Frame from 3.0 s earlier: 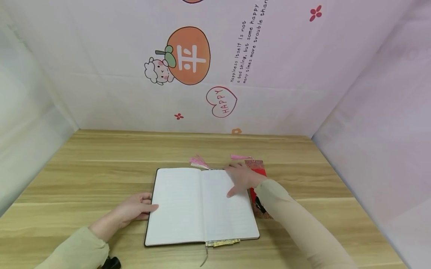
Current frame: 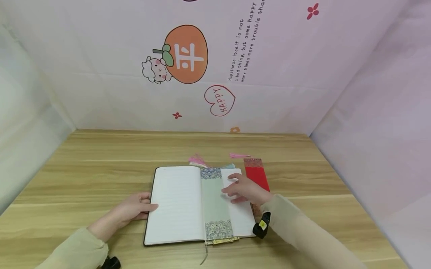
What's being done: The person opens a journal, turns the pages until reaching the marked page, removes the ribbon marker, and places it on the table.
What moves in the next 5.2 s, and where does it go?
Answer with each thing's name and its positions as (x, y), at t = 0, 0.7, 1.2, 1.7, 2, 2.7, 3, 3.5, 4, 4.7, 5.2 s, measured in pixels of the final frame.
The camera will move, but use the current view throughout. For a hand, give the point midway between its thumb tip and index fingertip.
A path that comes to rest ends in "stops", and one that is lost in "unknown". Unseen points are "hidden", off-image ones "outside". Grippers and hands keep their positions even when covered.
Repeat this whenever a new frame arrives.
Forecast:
pale green bookmark with blue ends: (215, 203) (229, 185) (273, 176) (284, 183) stops
right hand: (229, 185) (239, 167) (279, 162) (290, 170) (293, 167) (239, 179) (232, 180) (232, 181) (235, 181) (237, 169) (202, 208)

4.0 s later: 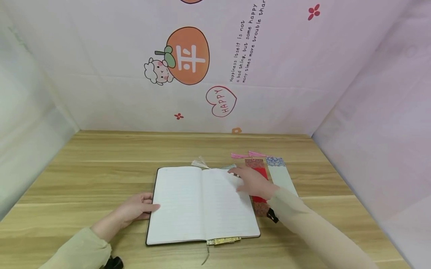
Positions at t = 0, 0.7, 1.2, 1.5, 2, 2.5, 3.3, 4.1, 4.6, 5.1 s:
right hand: (236, 181) (238, 170) (203, 208) (201, 218) (224, 191) (230, 181) (243, 182) (215, 193) (195, 227) (210, 194)

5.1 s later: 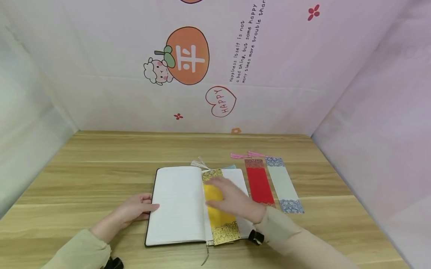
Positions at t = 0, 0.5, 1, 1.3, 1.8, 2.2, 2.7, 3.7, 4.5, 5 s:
yellow bookmark with gold ends: (219, 206) (221, 206) (229, 194) (265, 166) (304, 177) (306, 182) stops
right hand: (210, 194) (230, 192) (238, 182) (273, 158) (310, 169) (313, 175) (310, 168) (236, 180) (237, 180) (244, 176)

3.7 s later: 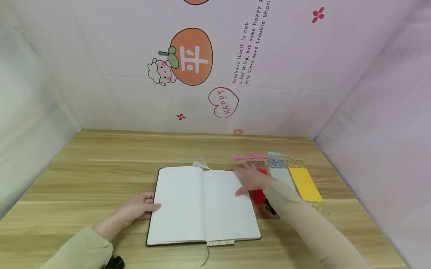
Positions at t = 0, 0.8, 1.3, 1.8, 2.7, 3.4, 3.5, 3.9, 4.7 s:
right hand: (238, 181) (239, 181) (246, 177) (233, 178) (199, 224) (228, 180) (229, 180) (237, 171) (201, 215)

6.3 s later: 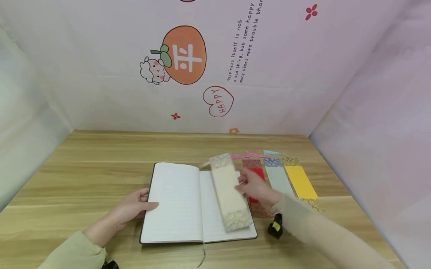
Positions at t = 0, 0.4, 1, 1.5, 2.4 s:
cream bookmark with patterned ends: (230, 193) (273, 188) (325, 182) (321, 183) (321, 183)

